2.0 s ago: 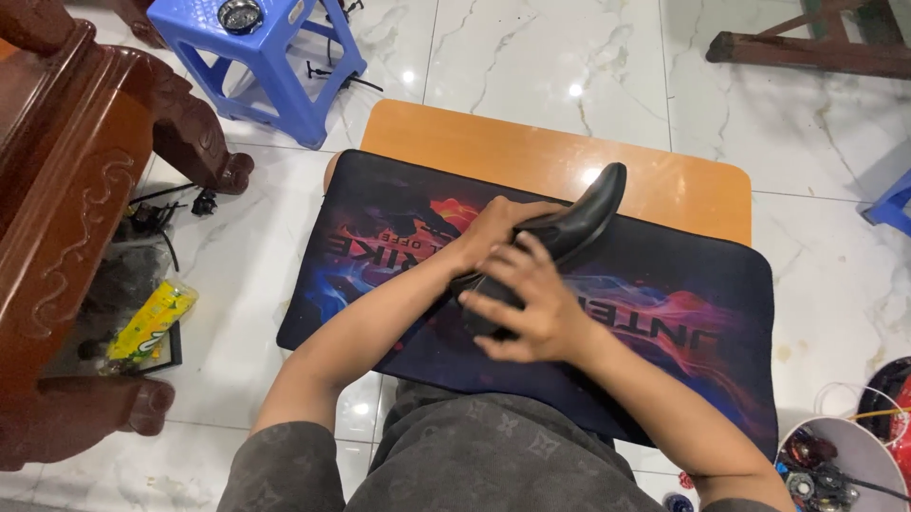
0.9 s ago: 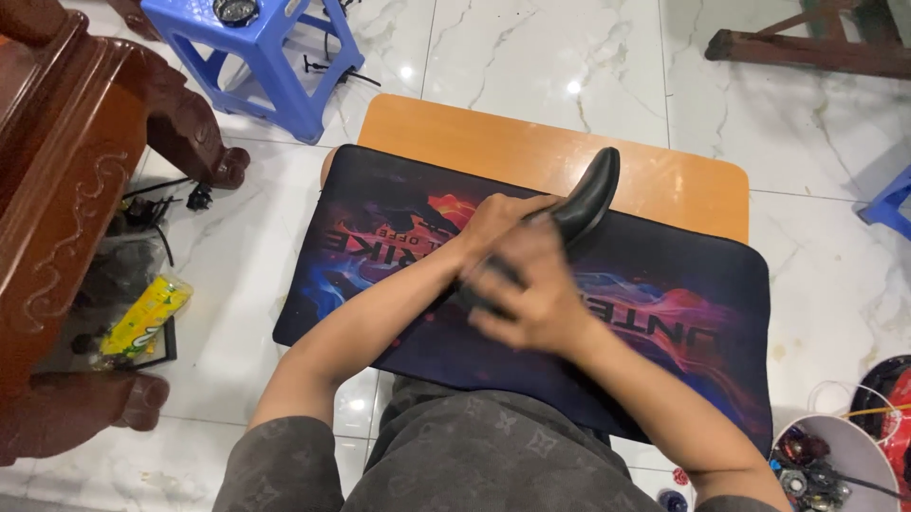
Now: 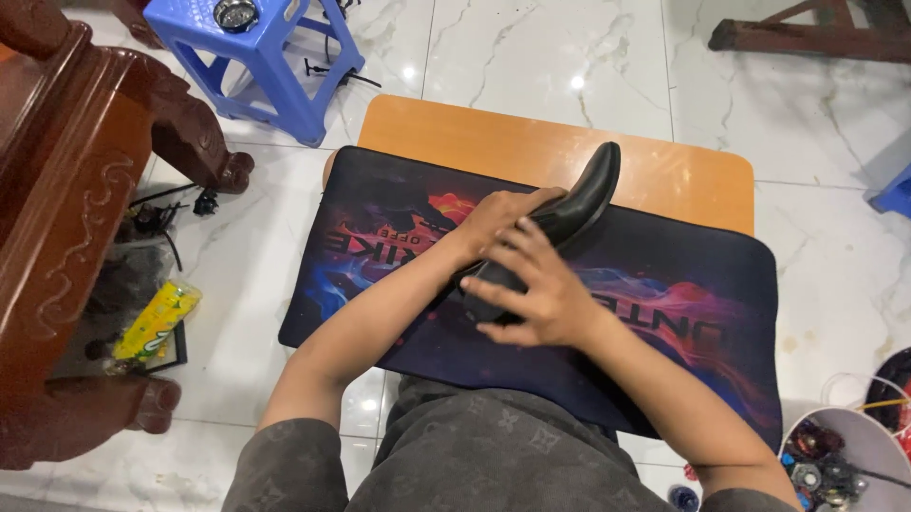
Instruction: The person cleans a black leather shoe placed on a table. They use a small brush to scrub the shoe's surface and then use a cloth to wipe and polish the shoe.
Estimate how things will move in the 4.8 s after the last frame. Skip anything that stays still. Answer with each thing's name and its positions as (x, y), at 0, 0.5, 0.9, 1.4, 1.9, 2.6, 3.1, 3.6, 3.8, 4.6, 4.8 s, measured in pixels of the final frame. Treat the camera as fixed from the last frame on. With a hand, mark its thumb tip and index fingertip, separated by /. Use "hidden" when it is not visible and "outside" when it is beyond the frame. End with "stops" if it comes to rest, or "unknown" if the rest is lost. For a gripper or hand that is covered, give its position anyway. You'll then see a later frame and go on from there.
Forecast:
black leather shoe: (549, 230) (536, 242) (536, 247) (539, 247) (536, 248) (541, 247) (546, 242) (539, 244) (540, 243) (547, 265) (545, 268)
small black shoe brush: (497, 286) (529, 249) (562, 231) (581, 219) (570, 229) (601, 201) (638, 189) (665, 174) (621, 185) (600, 193) (585, 200)
left hand: (536, 225)/(563, 195) (521, 220)/(532, 213) (524, 222)/(540, 214) (521, 217)/(552, 206) (523, 216)/(550, 212) (537, 225)/(559, 212) (533, 224)/(560, 211) (521, 235)/(542, 203) (532, 182)/(512, 192) (550, 207)/(568, 166) (548, 207)/(569, 170)
right hand: (472, 321)/(459, 283) (494, 274)/(494, 233) (524, 251)/(532, 209) (545, 243)/(558, 194) (536, 253)/(544, 202) (573, 231)/(573, 180) (603, 208)/(617, 157) (675, 162)/(673, 141) (622, 185)/(620, 164) (590, 195)/(601, 150) (570, 213)/(576, 167)

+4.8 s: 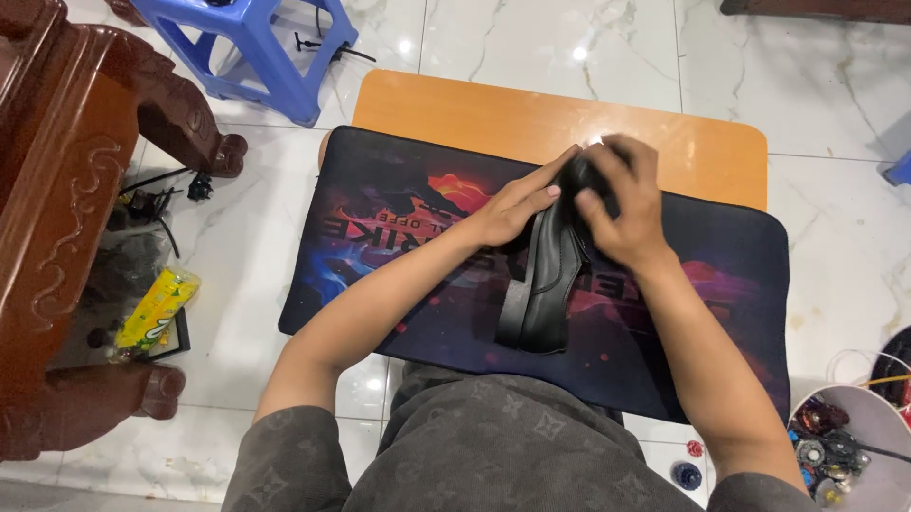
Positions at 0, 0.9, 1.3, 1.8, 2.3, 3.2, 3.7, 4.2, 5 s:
black leather shoe: (549, 252) (541, 247) (541, 253) (543, 248) (545, 245) (542, 249) (540, 262) (536, 256) (526, 242)
small black shoe brush: (591, 181) (530, 275) (537, 286) (512, 291) (498, 309) (517, 284) (553, 271) (525, 252) (572, 180)
left hand: (552, 189)/(574, 149) (553, 186)/(581, 155) (555, 200)/(568, 161) (560, 195)/(566, 176) (557, 190)/(555, 182) (559, 191)/(564, 180) (577, 198)/(595, 171) (530, 186)/(588, 161) (540, 156)/(567, 141)
right hand: (575, 195)/(582, 145) (507, 308)/(495, 267) (525, 333)/(508, 291) (500, 326)/(484, 277) (503, 353)/(468, 302) (508, 332)/(489, 275) (546, 313)/(534, 257) (522, 300)/(506, 236) (558, 220)/(560, 144)

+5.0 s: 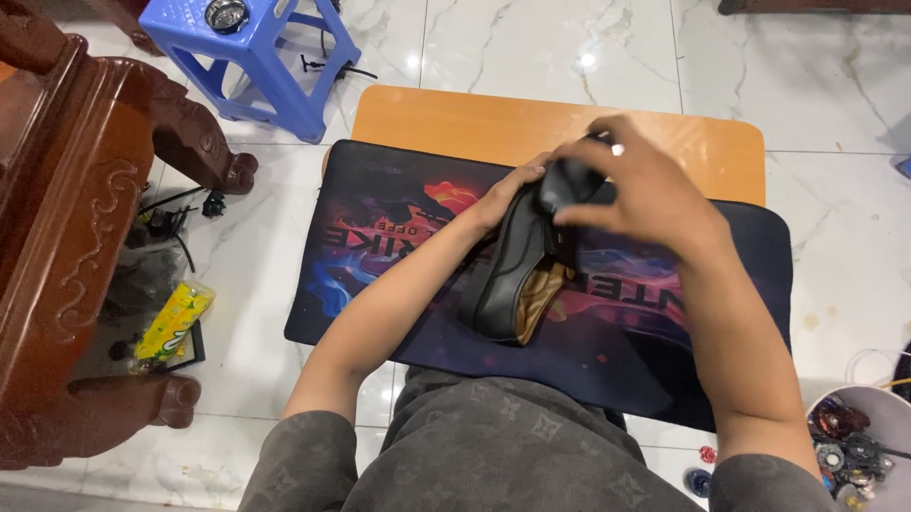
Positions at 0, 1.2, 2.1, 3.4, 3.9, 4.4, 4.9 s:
black leather shoe: (531, 247) (534, 239) (535, 242) (533, 232) (536, 232) (537, 224) (535, 213)
small black shoe brush: (572, 185) (574, 217) (581, 194) (577, 155) (591, 132) (580, 129) (567, 149)
left hand: (542, 163)/(570, 148) (536, 162)/(561, 141) (529, 164)/(554, 144) (529, 155)/(553, 131) (529, 154)/(556, 125) (524, 148)/(550, 119) (512, 140)/(534, 107)
right hand: (559, 224)/(560, 150) (558, 275)/(551, 201) (573, 222)/(581, 168) (551, 184)/(574, 127) (576, 141)/(599, 107) (588, 133)/(592, 100) (569, 156)/(579, 126)

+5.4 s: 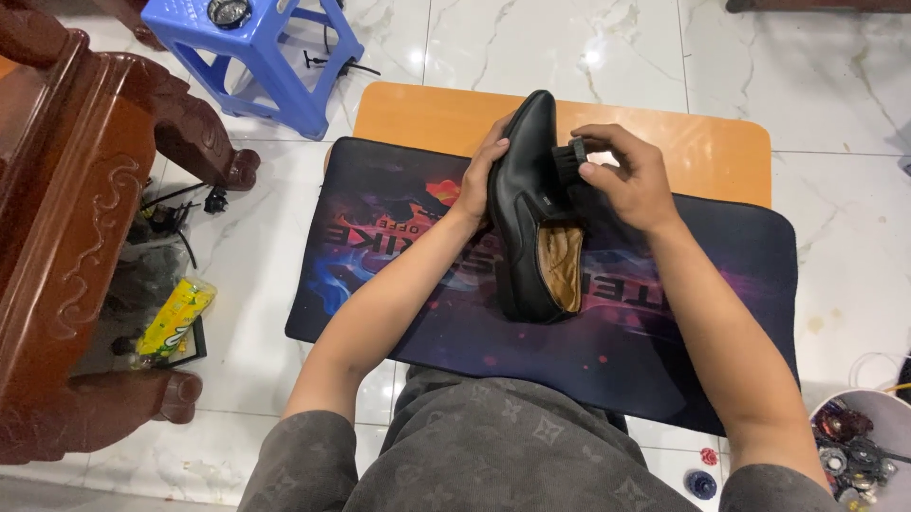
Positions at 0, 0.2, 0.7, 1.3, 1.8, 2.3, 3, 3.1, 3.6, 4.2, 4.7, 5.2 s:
small black shoe brush: (571, 161) (575, 171) (576, 171) (580, 170) (601, 163) (602, 170) (586, 180) (585, 178) (605, 169) (577, 166) (578, 157) (576, 158)
left hand: (505, 140)/(527, 107) (507, 141)/(526, 110) (506, 138)/(526, 109) (507, 142)/(528, 112) (511, 140)/(531, 111) (511, 143)/(531, 115) (511, 146)/(532, 122) stops
right hand: (575, 165)/(575, 132) (583, 170)/(580, 149) (582, 179)/(579, 141) (588, 179)/(586, 137) (626, 159)/(602, 127) (634, 176)/(607, 136) (600, 174)/(588, 152) (596, 178)/(588, 151) (638, 164)/(609, 136) (579, 172)/(581, 143) (588, 155)/(584, 133) (588, 153)/(588, 135)

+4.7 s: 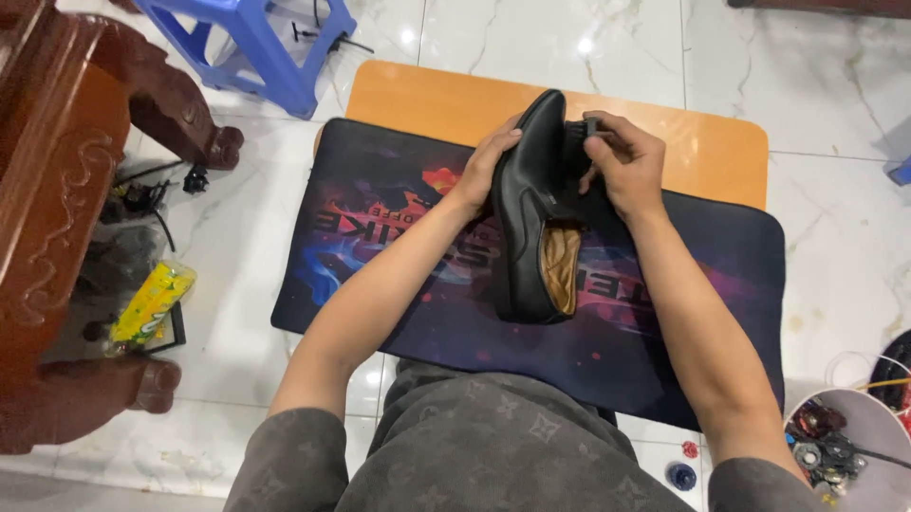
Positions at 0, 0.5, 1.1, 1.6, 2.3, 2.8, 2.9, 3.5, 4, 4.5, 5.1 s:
black leather shoe: (532, 210) (534, 211) (532, 209) (532, 206) (531, 222) (529, 226) (527, 226) (521, 224) stops
small black shoe brush: (581, 144) (574, 144) (567, 139) (568, 136) (573, 116) (532, 153) (533, 162) (548, 207) stops
right hand: (591, 141)/(588, 118) (590, 140)/(590, 121) (583, 138)/(579, 119) (562, 142)/(575, 115) (551, 134)/(573, 92) (527, 164)/(538, 114) (525, 171)/(534, 119) (518, 219)/(510, 160) (527, 221)/(521, 163) (534, 218)/(524, 165) (531, 213)/(531, 162)

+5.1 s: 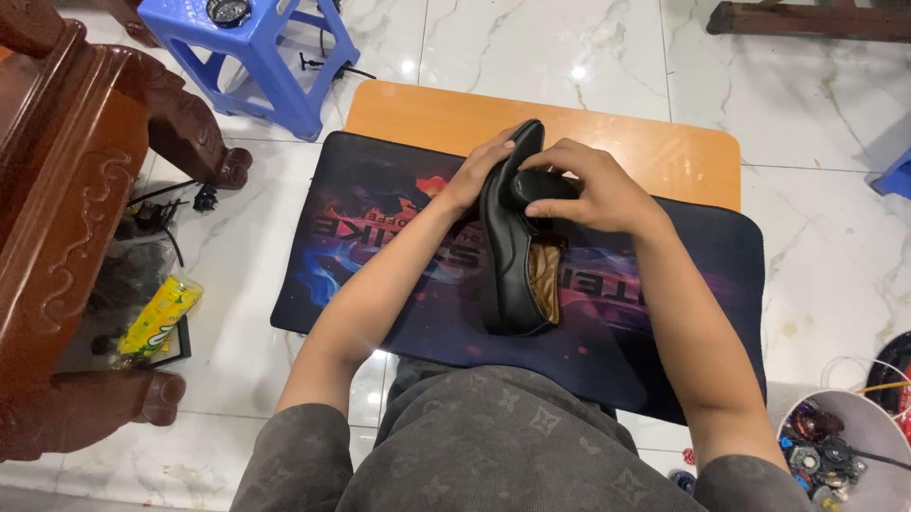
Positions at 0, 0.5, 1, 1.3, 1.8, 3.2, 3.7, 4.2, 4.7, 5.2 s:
black leather shoe: (517, 232) (520, 228) (507, 236) (508, 252) stops
small black shoe brush: (542, 191) (539, 189) (574, 224) (573, 237) (573, 237) (573, 237) (573, 237) (573, 237) (573, 237) (569, 254)
left hand: (507, 140)/(527, 119) (510, 138)/(531, 117) (510, 145)/(535, 139) (511, 155)/(512, 166) (498, 167)/(503, 144) (509, 158)/(502, 144) (511, 159)/(502, 146) (509, 152)/(503, 142) (502, 152)/(496, 127) (524, 194)/(508, 183)
right hand: (526, 213)/(527, 166) (529, 206)/(532, 159) (574, 187)/(558, 196) (579, 163)/(581, 154) (553, 190)/(562, 166) (571, 187)/(577, 168) (566, 192)/(576, 174) (573, 194)/(582, 174) (572, 183)/(580, 180) (548, 231)/(571, 227)

